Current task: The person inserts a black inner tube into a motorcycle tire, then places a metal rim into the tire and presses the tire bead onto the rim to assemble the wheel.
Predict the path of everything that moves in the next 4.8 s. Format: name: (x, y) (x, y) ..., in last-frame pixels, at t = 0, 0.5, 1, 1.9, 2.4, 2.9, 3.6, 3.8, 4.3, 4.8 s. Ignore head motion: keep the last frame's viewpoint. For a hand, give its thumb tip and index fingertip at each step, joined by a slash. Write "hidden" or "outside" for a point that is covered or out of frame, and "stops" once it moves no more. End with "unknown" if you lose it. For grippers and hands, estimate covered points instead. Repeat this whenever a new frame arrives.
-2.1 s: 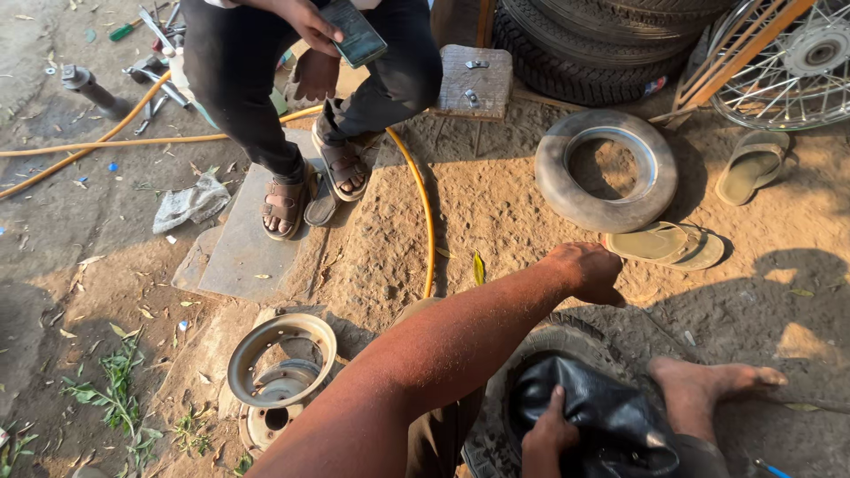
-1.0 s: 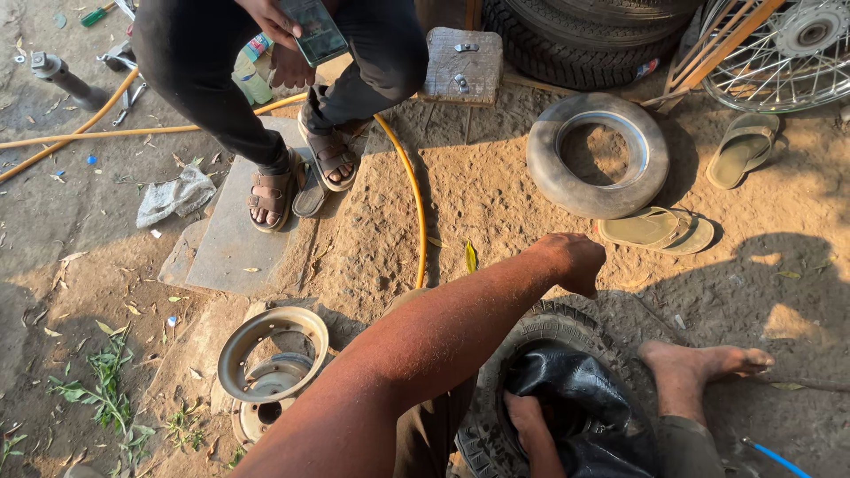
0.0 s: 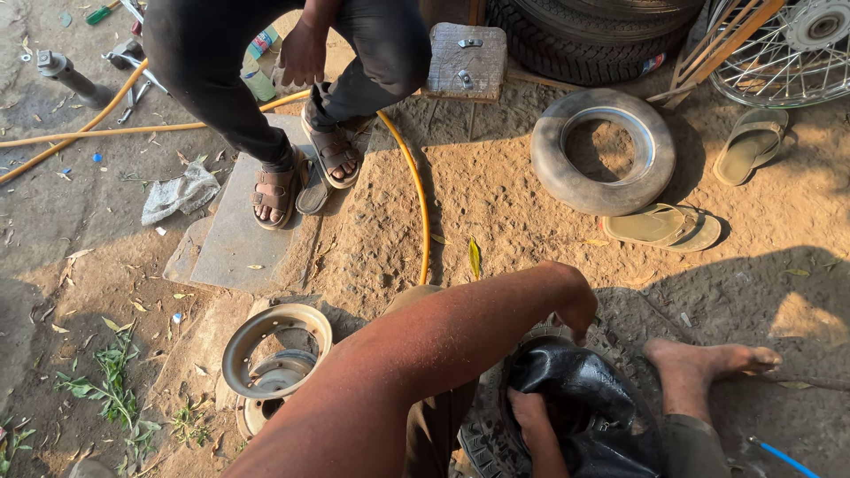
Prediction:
small black treaded tire: (559, 396) (532, 407) (526, 395) (540, 408) (537, 405) (553, 386) (540, 400) (551, 396) (546, 399) (531, 399)
black rubber inner tube: (579, 396) (562, 412) (552, 407) (561, 411) (555, 386) (566, 383) (557, 396) stops
left hand: (579, 344)/(577, 327) (544, 331)/(553, 311) (569, 327)/(572, 302) (590, 285)/(584, 235) (576, 310)/(578, 277) (589, 312)/(578, 289) (575, 313)/(571, 285) (577, 315)/(575, 292) (580, 313)/(579, 286) (585, 315)/(586, 277)
right hand: (499, 369)/(498, 380) (495, 378)/(520, 386) (509, 362)/(526, 389) (492, 367)/(508, 396) (465, 388)/(482, 409) (488, 353)/(508, 374) (479, 386)/(482, 404) (470, 386)/(466, 389) (500, 351)/(517, 377) (486, 363)/(491, 385)

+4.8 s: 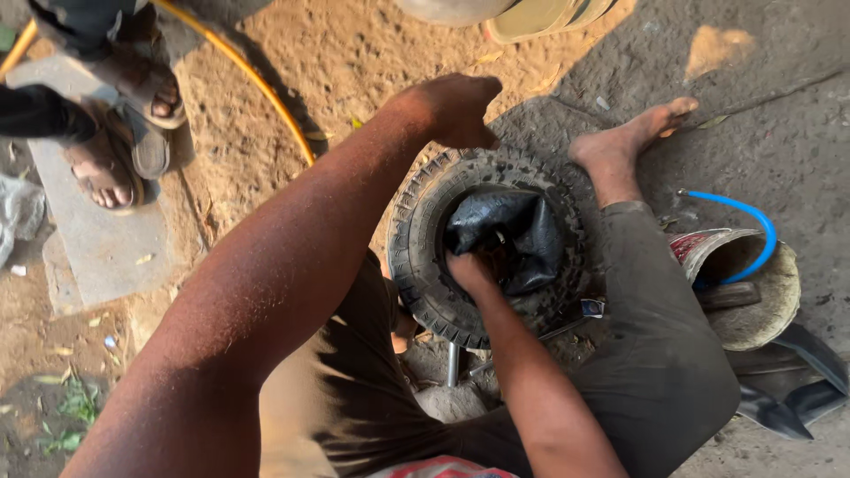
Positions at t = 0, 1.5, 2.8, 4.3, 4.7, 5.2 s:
left hand: (499, 147)/(489, 100) (505, 148)/(488, 125) (491, 140)/(492, 88) (502, 143)/(499, 97) stops
right hand: (432, 236)/(447, 251) (456, 221)/(471, 231) (441, 286)/(474, 272) (464, 221)/(471, 234) (446, 260)/(443, 274) (513, 222)/(544, 223)

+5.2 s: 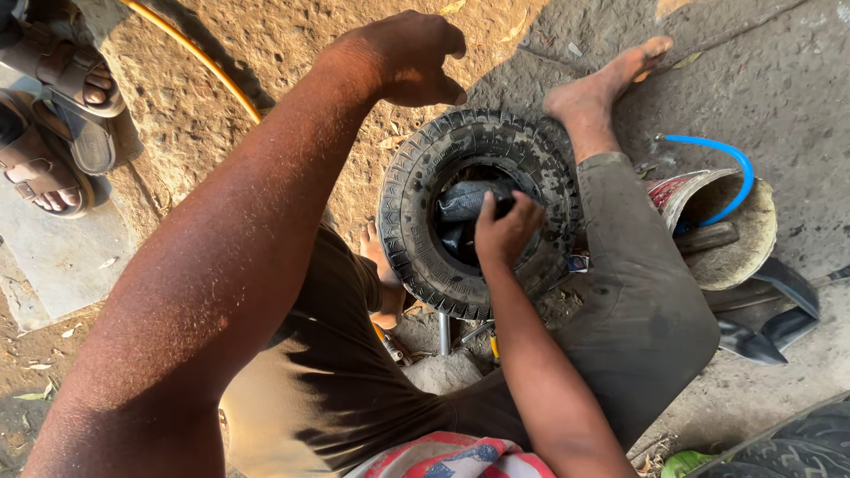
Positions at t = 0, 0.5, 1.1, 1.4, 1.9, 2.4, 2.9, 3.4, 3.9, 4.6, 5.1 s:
black rubber inner tube: (471, 208) (470, 199) (469, 197) (473, 196) (494, 198) (476, 192) (483, 198) (475, 206) (478, 208) (490, 219) (490, 219)
yellow air hose: (206, 60) (206, 60) (206, 60) (206, 60) (206, 60) (206, 60) (206, 60) (206, 60) (206, 60) (215, 73) (169, 3)
left hand: (463, 101)/(455, 47) (474, 109)/(470, 56) (489, 120)/(493, 65) (473, 115)/(470, 61) (492, 115)/(492, 62) (456, 105)/(451, 53) (456, 106)/(447, 61) outside (374, 308)/(376, 308) (321, 294)/(323, 280) (323, 66)/(305, 40)
right hand: (488, 185)/(520, 183) (465, 174)/(506, 153) (429, 178)/(471, 151) (440, 177)/(476, 161) (431, 192)/(444, 168) (469, 190)/(475, 197) (443, 164)/(445, 168) (418, 293)/(444, 228) (491, 265)/(499, 250) (486, 266)/(492, 252) (509, 245)/(511, 234)

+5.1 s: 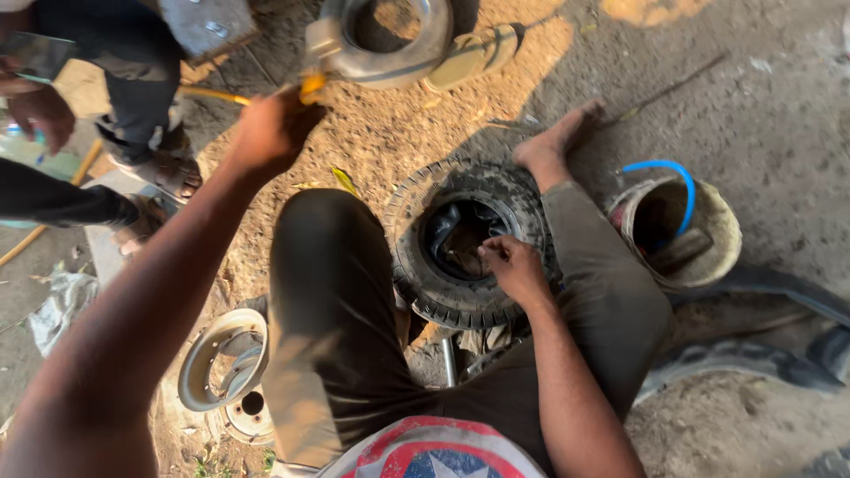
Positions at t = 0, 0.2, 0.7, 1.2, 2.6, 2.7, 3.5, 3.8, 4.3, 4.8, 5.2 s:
black rubber inner tube: (458, 232) (458, 232) (458, 232) (463, 214) (467, 225) stops
yellow air hose: (239, 101) (294, 150) (342, 205) (310, 194) (302, 208) (304, 207) (307, 211) (306, 213) (306, 216) stops
left hand: (319, 115)/(310, 104) (414, 129)/(403, 127) (478, 271)/(465, 268) (445, 239)/(456, 236) (455, 263)/(475, 243) (455, 266)/(474, 246) (450, 258)/(472, 246) (452, 260)/(471, 248) (452, 255)/(471, 245) (449, 253)/(469, 244) (448, 249)/(467, 242)
right hand: (482, 251)/(485, 245) (489, 234)/(488, 226) (520, 225)/(503, 215) (501, 214)/(481, 217) (451, 262)/(468, 265) (455, 269)/(467, 269) stops

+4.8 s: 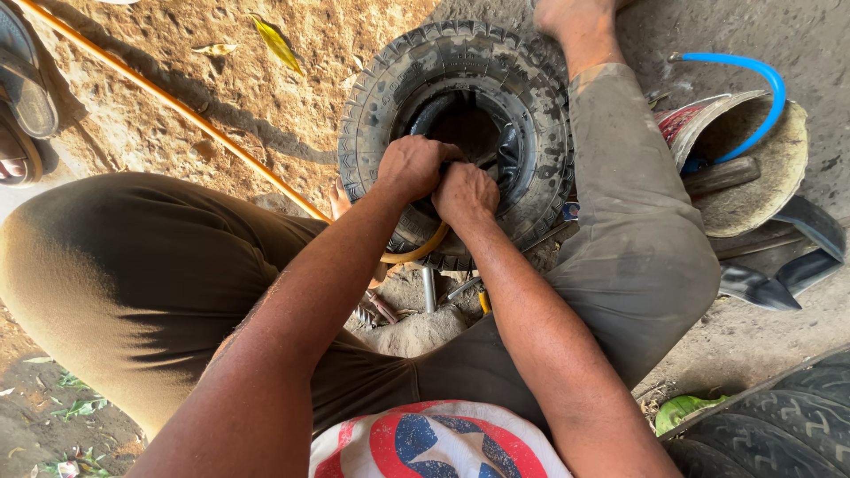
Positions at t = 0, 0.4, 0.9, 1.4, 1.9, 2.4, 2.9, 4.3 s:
small black treaded tire: (457, 143) (457, 143) (457, 143) (455, 148) (474, 194) (483, 92) (480, 101) (482, 129)
black rubber inner tube: (466, 127) (466, 127) (467, 122) (463, 143) (453, 156) hidden hidden hidden
yellow air hose: (219, 137) (216, 134) (227, 150) (206, 109) stops
left hand: (434, 168)/(461, 156) (434, 164)/(459, 154) (455, 176)/(462, 153) (444, 260)/(490, 203) (502, 268)/(527, 141) (520, 117)/(465, 70) (495, 131)/(452, 78) (468, 107)/(453, 150)
right hand: (442, 187)/(452, 189) (442, 186)/(452, 186) (474, 183)/(509, 164) (581, 172)/(581, 176) (649, 174)/(628, 195) (588, 107)/(526, 82) (571, 125)/(498, 95) (596, 119)/(536, 74)

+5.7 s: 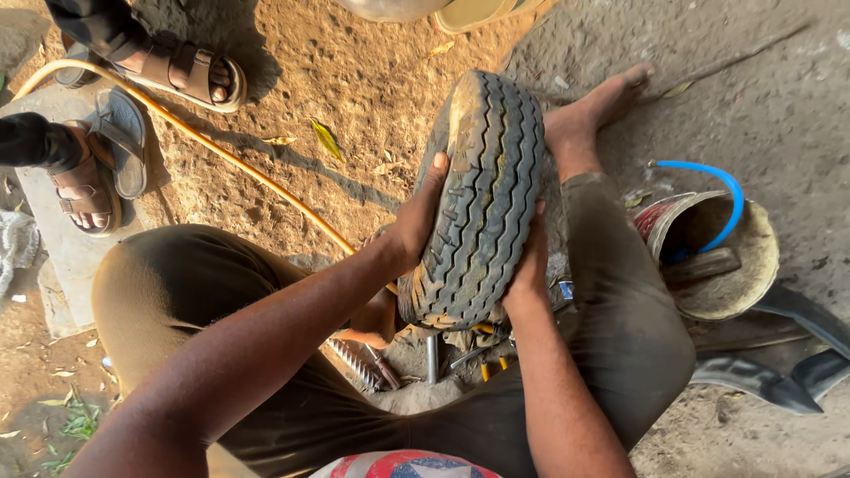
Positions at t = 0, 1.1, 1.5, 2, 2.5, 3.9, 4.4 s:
small black treaded tire: (473, 199) (478, 192) (487, 189) (477, 188) (478, 192) (470, 191) (470, 193)
left hand: (438, 158)/(462, 179) (442, 155)/(469, 189) (446, 155)/(475, 176) (425, 148)/(441, 160) (433, 159)/(460, 176) (417, 148)/(459, 163) (440, 129)/(480, 149)

